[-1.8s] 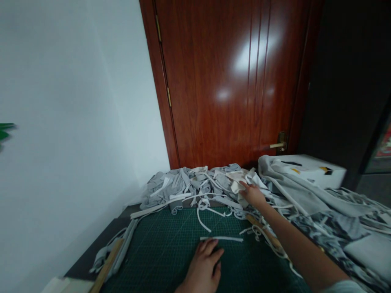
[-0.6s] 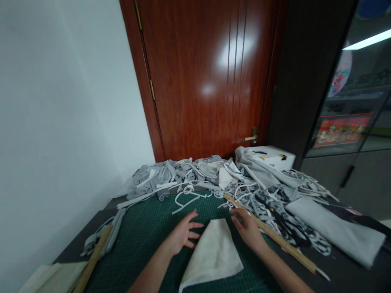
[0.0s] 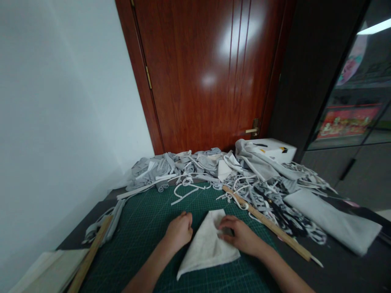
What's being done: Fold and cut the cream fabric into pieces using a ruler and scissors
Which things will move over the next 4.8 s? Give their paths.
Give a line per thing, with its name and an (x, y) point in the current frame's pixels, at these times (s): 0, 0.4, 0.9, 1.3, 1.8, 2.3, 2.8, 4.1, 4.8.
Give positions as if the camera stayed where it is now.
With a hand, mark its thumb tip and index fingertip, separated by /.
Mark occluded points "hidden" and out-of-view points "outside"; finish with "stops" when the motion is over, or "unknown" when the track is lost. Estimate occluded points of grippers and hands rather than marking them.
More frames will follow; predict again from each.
large cream fabric piece: (209, 246) (211, 242) (205, 237) (208, 237) (206, 237) (204, 234) (210, 263) (224, 290) (220, 285)
left hand: (191, 230)/(196, 228) (195, 247)/(204, 239) (181, 224)/(186, 207) (204, 265)/(208, 229) (196, 279)/(205, 248) (177, 248)/(181, 248) (177, 236)/(174, 226) (182, 260)/(178, 258) outside/(214, 263)
right hand: (222, 237)/(217, 231) (237, 271)/(223, 251) (240, 247)/(230, 249) (252, 232)/(245, 232) (250, 241)/(242, 223) (235, 234)/(231, 236) (244, 233)/(239, 224) (254, 251)/(259, 252) (219, 283)/(208, 255)

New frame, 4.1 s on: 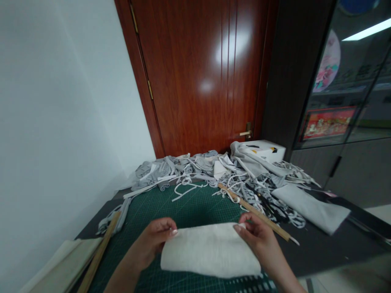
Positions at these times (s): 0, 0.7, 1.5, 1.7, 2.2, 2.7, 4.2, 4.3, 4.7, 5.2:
large cream fabric piece: (210, 250) (212, 260) (212, 260) (212, 260) (217, 254) (196, 287) outside outside (70, 252) (70, 252)
left hand: (179, 232)/(177, 234) (204, 273)/(208, 245) outside/(207, 280) outside/(204, 281) (185, 268)/(190, 273) unknown
right hand: (234, 225)/(240, 228) (212, 260)/(203, 239) outside/(225, 270) outside/(229, 278) unknown

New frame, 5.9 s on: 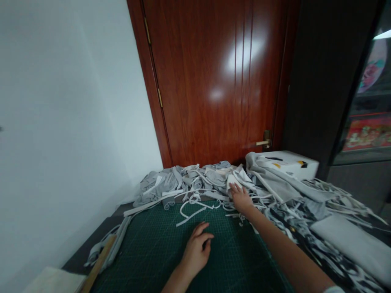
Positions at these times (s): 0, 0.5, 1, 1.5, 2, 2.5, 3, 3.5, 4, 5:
small cream fabric piece: (233, 183) (244, 165) (245, 273) (217, 270) (222, 268) (222, 268) (222, 268) (222, 268) (227, 283) (228, 288)
wooden ruler: (290, 257) (290, 257) (290, 257) (290, 257) (290, 257) (290, 257) (290, 257) (287, 252) (296, 247) (226, 281)
left hand: (207, 242)/(216, 240) (208, 230)/(214, 232) (223, 261)/(234, 259) (205, 255)/(201, 256) (229, 282)/(225, 253) (218, 282)/(207, 250) (201, 257)/(198, 233) (223, 285)/(224, 257) outside outside
right hand: (235, 198)/(227, 192) (240, 159)/(235, 157) (232, 232)/(233, 242) (237, 261)/(235, 232) (227, 265)/(218, 247) (231, 263)/(234, 240) (235, 258)/(231, 235) (267, 249)/(263, 235) (289, 240)/(287, 244) (240, 282)/(230, 272)

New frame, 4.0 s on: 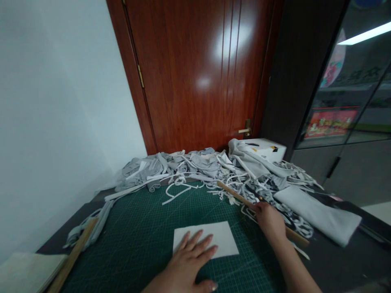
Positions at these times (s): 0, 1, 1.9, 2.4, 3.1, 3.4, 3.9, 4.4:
small cream fabric piece: (206, 241) (208, 249) stops
wooden ruler: (261, 212) (200, 240) (202, 230) (202, 226) (203, 226) (202, 226) (204, 233) (207, 244)
left hand: (214, 291)/(219, 248) (206, 272)/(211, 250) (207, 269)/(209, 237) (209, 271)/(209, 233) (209, 274)/(210, 234) (206, 274)/(210, 237) (193, 230)/(203, 227) (202, 233)/(202, 232)
right hand: (257, 206)/(255, 209) (217, 240)/(209, 234) (216, 259)/(207, 251) (217, 259)/(208, 249) (217, 260)/(208, 250) (218, 260)/(210, 252) (224, 237)/(213, 230) (226, 243)/(215, 238)

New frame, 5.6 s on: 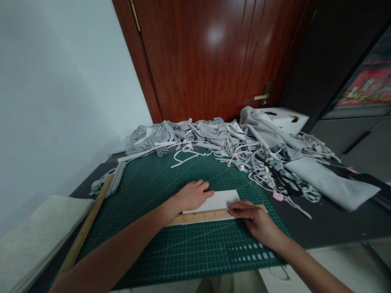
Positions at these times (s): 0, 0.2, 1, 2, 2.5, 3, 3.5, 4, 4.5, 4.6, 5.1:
wooden ruler: (213, 216) (213, 215) (215, 214) (210, 217) (201, 219) (200, 219) (200, 218) (205, 217) (207, 215) stops
left hand: (206, 196)/(211, 194) (206, 197)/(212, 194) (208, 213)/(220, 209) (194, 205)/(194, 195) (187, 205)/(184, 201) (186, 204)/(182, 200) (185, 204)/(186, 193) (204, 218)/(215, 210) (203, 215)/(215, 208) stops
right hand: (239, 213)/(225, 214) (239, 214)/(225, 213) (244, 212)/(228, 209) (242, 217)/(237, 214) (232, 216)/(227, 217) (231, 217)/(225, 216) (232, 217)/(226, 216) (234, 214)/(225, 215) (238, 212)/(228, 211) (239, 213)/(228, 208) (239, 216)/(228, 211)

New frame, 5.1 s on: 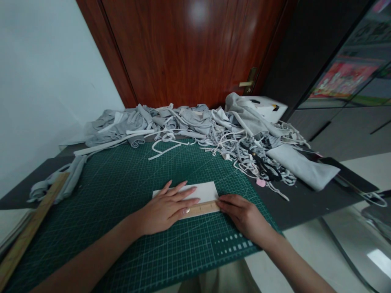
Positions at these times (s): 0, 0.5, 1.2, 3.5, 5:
wooden ruler: (191, 212) (190, 211) (190, 212) (259, 181) (212, 201)
right hand: (224, 210)/(213, 206) (225, 211)/(213, 206) (224, 210)/(214, 205) (286, 247)/(275, 218) (216, 236)/(206, 206)

